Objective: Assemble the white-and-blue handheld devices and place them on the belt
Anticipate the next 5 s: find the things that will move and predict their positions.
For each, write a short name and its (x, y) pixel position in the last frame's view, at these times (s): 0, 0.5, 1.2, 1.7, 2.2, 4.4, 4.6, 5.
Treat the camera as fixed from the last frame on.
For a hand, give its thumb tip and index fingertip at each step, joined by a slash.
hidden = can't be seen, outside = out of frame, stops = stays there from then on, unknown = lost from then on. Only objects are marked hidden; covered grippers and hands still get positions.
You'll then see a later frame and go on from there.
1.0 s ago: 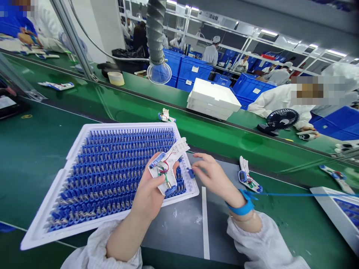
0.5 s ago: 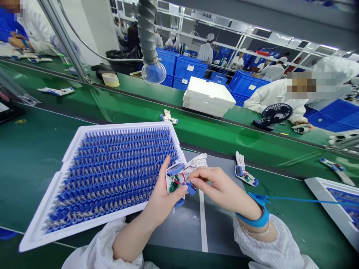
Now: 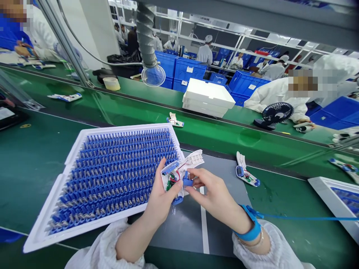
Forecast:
white-and-blue handheld device: (178, 173) (180, 177) (181, 179) (179, 179) (185, 184) (200, 238) (192, 224) (192, 221)
small blue trigger button: (188, 182) (189, 184) (190, 183) (189, 185) (193, 192) hidden hidden hidden
left hand: (180, 177)/(164, 159) (183, 182)/(170, 162) (188, 183)/(174, 164) (188, 183)/(174, 164) (191, 189)/(178, 175) outside/(218, 228) (191, 244)/(211, 208) (198, 232)/(211, 207)
right hand: (189, 187)/(185, 172) (189, 187)/(187, 178) (192, 187)/(189, 181) (189, 191)/(187, 180) (212, 168)/(203, 173) (213, 259)/(200, 221) (210, 237)/(199, 218) (214, 235)/(201, 228)

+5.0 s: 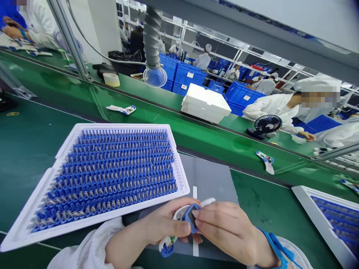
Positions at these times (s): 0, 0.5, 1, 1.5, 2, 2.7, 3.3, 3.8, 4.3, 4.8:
white-and-blue handheld device: (186, 220) (190, 228) (194, 217) (189, 205) (191, 209) (203, 208) (190, 208) (187, 207) stops
left hand: (192, 231)/(204, 209) (200, 247)/(208, 222) (200, 239)/(207, 210) (206, 249)/(195, 197) (202, 236)/(199, 200) (207, 248)/(195, 190) (195, 211)/(197, 194) (190, 205)/(194, 192) (191, 205)/(194, 193) (191, 205)/(194, 195)
right hand: (208, 234)/(195, 227) (204, 220)/(203, 226) (214, 225)/(215, 235) (201, 213)/(197, 208) (197, 218)/(198, 216) (207, 218)/(205, 214) (215, 205)/(209, 200) (213, 200)/(209, 204) (209, 199)/(206, 200) (210, 202)/(206, 202)

